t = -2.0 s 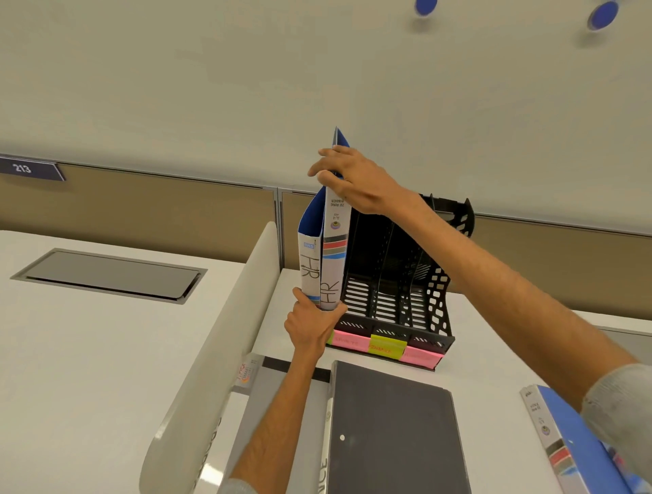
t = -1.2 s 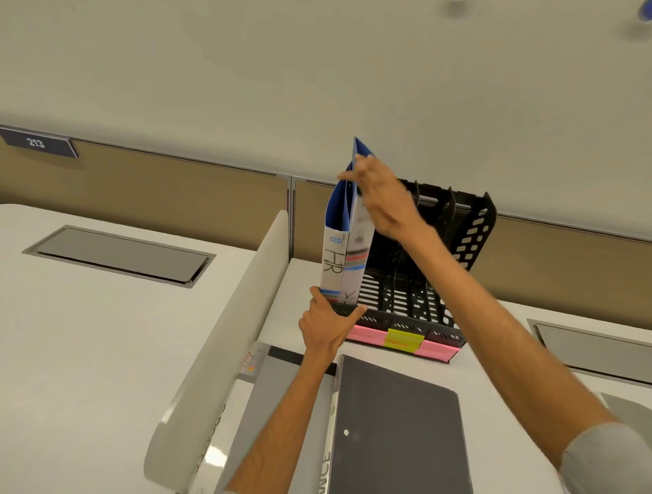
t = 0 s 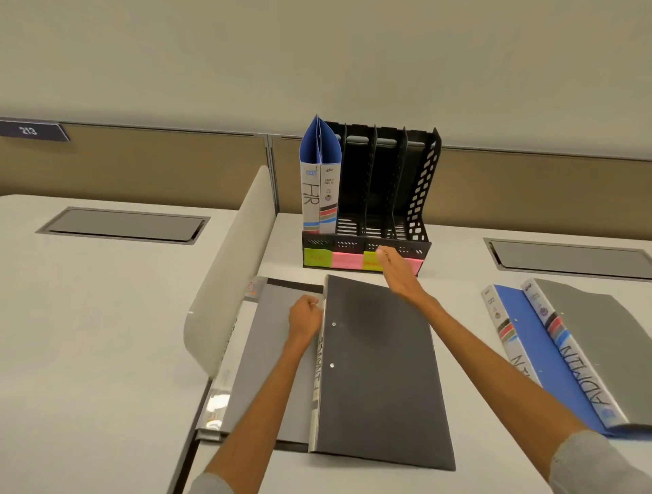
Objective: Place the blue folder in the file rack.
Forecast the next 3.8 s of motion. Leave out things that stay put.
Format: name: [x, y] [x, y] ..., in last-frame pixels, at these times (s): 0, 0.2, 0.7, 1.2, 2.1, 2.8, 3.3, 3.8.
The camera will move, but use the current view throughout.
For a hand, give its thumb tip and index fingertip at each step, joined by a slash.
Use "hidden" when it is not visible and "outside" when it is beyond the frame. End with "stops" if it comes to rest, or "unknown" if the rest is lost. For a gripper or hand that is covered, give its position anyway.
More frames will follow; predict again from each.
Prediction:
blue HR folder: [329, 183] [329, 183] [329, 183] [329, 183] [328, 183] [355, 95] [425, 123] [378, 131]
left hand: [312, 306]/[316, 303] [311, 326]/[323, 331] [313, 336]/[316, 348] [322, 315]/[314, 308] [344, 231]/[307, 225] [364, 213]/[315, 225] [406, 125]/[386, 139] [398, 156]/[365, 141]
right hand: [379, 252]/[376, 254] [376, 285]/[374, 285] [372, 316]/[371, 313] [366, 295]/[369, 286] [320, 179]/[325, 168] [358, 42]/[371, 28] [535, 81]/[526, 118] [420, 101]/[445, 70]

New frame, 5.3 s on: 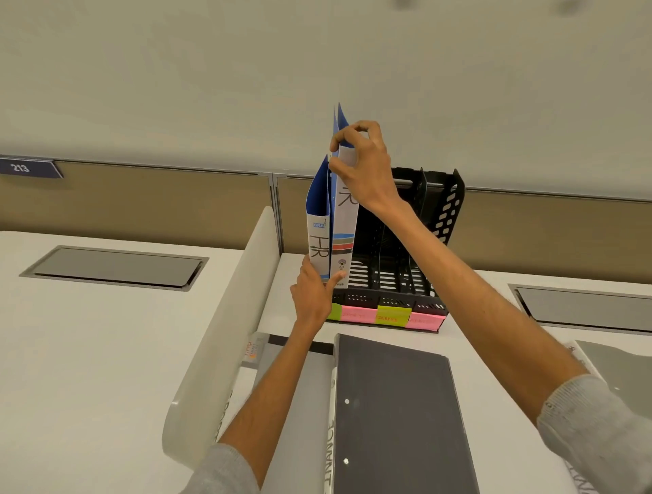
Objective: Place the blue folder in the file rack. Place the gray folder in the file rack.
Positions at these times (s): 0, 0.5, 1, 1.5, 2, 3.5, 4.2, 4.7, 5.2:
blue HR folder: [345, 209] [346, 205] [349, 203] [343, 209] [340, 232] stops
gray SPORTS folder: [261, 387] [261, 387] [261, 387] [261, 387] [261, 387] [261, 387] [261, 387] [290, 479] [285, 478]
black FINANCE folder: [399, 420] [399, 420] [399, 420] [399, 420] [399, 420] [406, 450] [435, 435] stops
left hand: [342, 270]/[312, 256] [348, 276]/[312, 266] [347, 277]/[310, 266] [349, 276]/[314, 266] [359, 289]/[314, 269] [384, 423]/[364, 397] [304, 449]/[276, 420] [274, 473]/[222, 452] [278, 466]/[234, 428]
right hand: [333, 158]/[334, 148] [339, 157]/[340, 150] [348, 161]/[349, 156] [338, 171]/[332, 167] [329, 206]/[320, 199] [442, 434]/[446, 408] [365, 431]/[361, 412] [327, 423]/[320, 407] [342, 402]/[331, 399]

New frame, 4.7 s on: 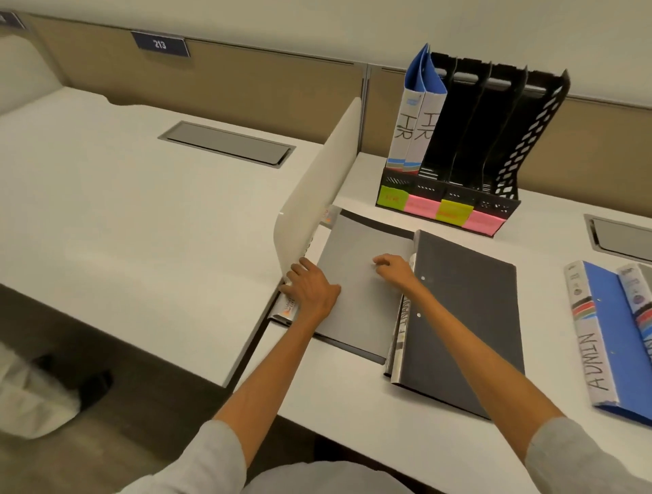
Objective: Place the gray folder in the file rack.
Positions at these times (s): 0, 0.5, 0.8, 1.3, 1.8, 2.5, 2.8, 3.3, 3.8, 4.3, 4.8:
gray SPORTS folder: [351, 285] [355, 284] [355, 286] [356, 279] [375, 225] [474, 145] [477, 108] [466, 99] [457, 106] [462, 94] [459, 93]
left hand: [337, 288]/[302, 267] [341, 285]/[314, 253] [350, 287]/[308, 253] [341, 258]/[324, 243] [379, 207]/[366, 181] [489, 176]/[483, 123] [482, 161]/[465, 129] [456, 164]/[448, 146] [435, 167]/[429, 158] [430, 163]/[416, 172] [432, 167]/[421, 174]
right hand: [381, 269]/[376, 261] [397, 255]/[387, 253] [400, 263]/[390, 259] [367, 248]/[374, 249] [392, 151]/[411, 154] [514, 16]/outside outside [505, 13]/outside [485, 31]/[500, 6] [492, 38]/[508, 21] [477, 59]/[489, 47]

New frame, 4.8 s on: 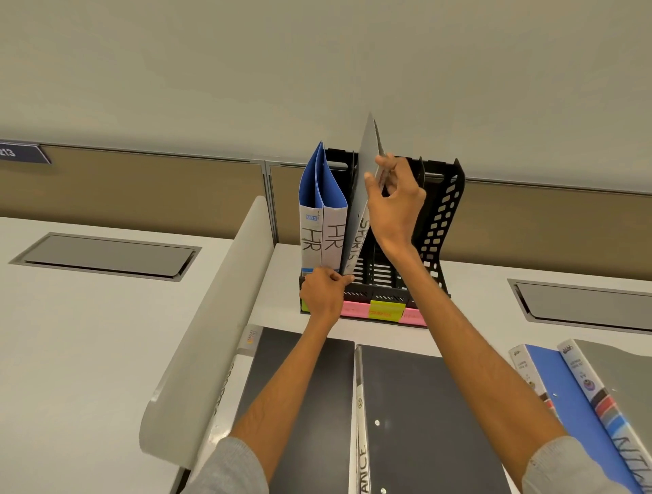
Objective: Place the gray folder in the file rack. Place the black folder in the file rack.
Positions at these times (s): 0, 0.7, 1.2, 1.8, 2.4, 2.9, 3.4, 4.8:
gray SPORTS folder: [361, 202] [358, 224] [356, 231] stops
black SPORTS folder: [311, 413] [311, 413] [311, 413] [298, 412] [305, 406] [314, 351] [386, 297] [371, 182]
left hand: [352, 273]/[341, 280] [328, 305]/[311, 294] [275, 395]/[266, 375] [252, 464]/[197, 452] [249, 436]/[231, 424] [294, 415]/[277, 380] [402, 408]/[377, 372] [356, 267]/[345, 268]
right hand: [370, 173]/[379, 161] [359, 241]/[377, 213] [301, 375]/[302, 353] [267, 460]/[278, 413] [275, 412]/[289, 388] [322, 279]/[333, 279] [409, 203]/[430, 167] [367, 122]/[395, 97]

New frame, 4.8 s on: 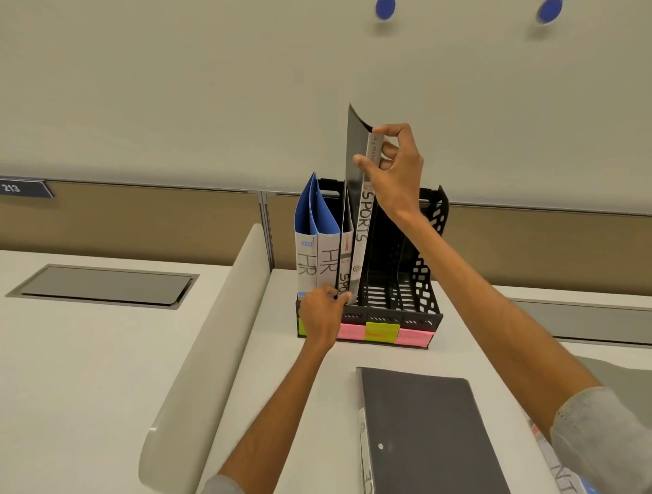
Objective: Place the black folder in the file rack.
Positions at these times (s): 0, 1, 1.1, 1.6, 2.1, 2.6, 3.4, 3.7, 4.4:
black SPORTS folder: [362, 209] [361, 241] stops
black FINANCE folder: [428, 436] [428, 436] [428, 436] [428, 436] [437, 478] [427, 478] [431, 424] [433, 410] [445, 301]
left hand: [350, 290]/[339, 291] [346, 334]/[340, 334] [347, 349]/[340, 348] [363, 417]/[359, 432] [381, 452]/[358, 425] [371, 450]/[362, 462] [437, 445]/[419, 370] [459, 457]/[438, 363] [460, 468]/[439, 368]
right hand: [354, 157]/[378, 135] [371, 271]/[387, 240] [383, 302]/[394, 278] [412, 426]/[420, 407] [408, 463]/[409, 443] [407, 467]/[403, 442] [418, 326]/[442, 293] [431, 307]/[451, 282] [497, 209]/[515, 158]

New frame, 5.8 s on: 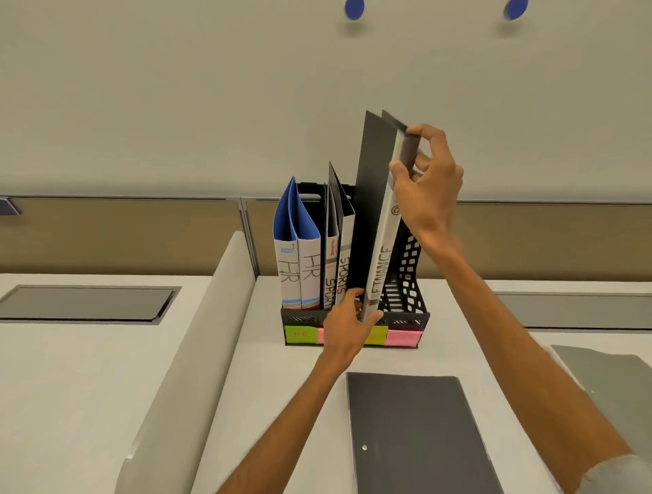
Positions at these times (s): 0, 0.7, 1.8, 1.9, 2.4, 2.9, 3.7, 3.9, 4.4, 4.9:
black FINANCE folder: [381, 216] [409, 213] [381, 216] [383, 222] [366, 247] [396, 263] stops
black FINANCE folder: [418, 438] [418, 438] [418, 438] [418, 438] [418, 438] [418, 438] [426, 447] [435, 441] [439, 403] [467, 299]
left hand: [383, 311]/[363, 288] [391, 314]/[380, 289] [355, 307]/[354, 309] [361, 312]/[359, 311] [367, 329]/[350, 300] [333, 401]/[327, 385] outside/[368, 484] outside/[366, 450] [445, 451]/[429, 395] [539, 468]/[519, 373]
right hand: [394, 161]/[411, 131] [435, 132]/[450, 91] [394, 171]/[412, 147] [394, 180]/[410, 156] [364, 236]/[372, 210] [381, 323]/[390, 303] [386, 450]/[395, 432] [394, 441]/[403, 425] [411, 349]/[441, 333] [522, 265]/[560, 227]

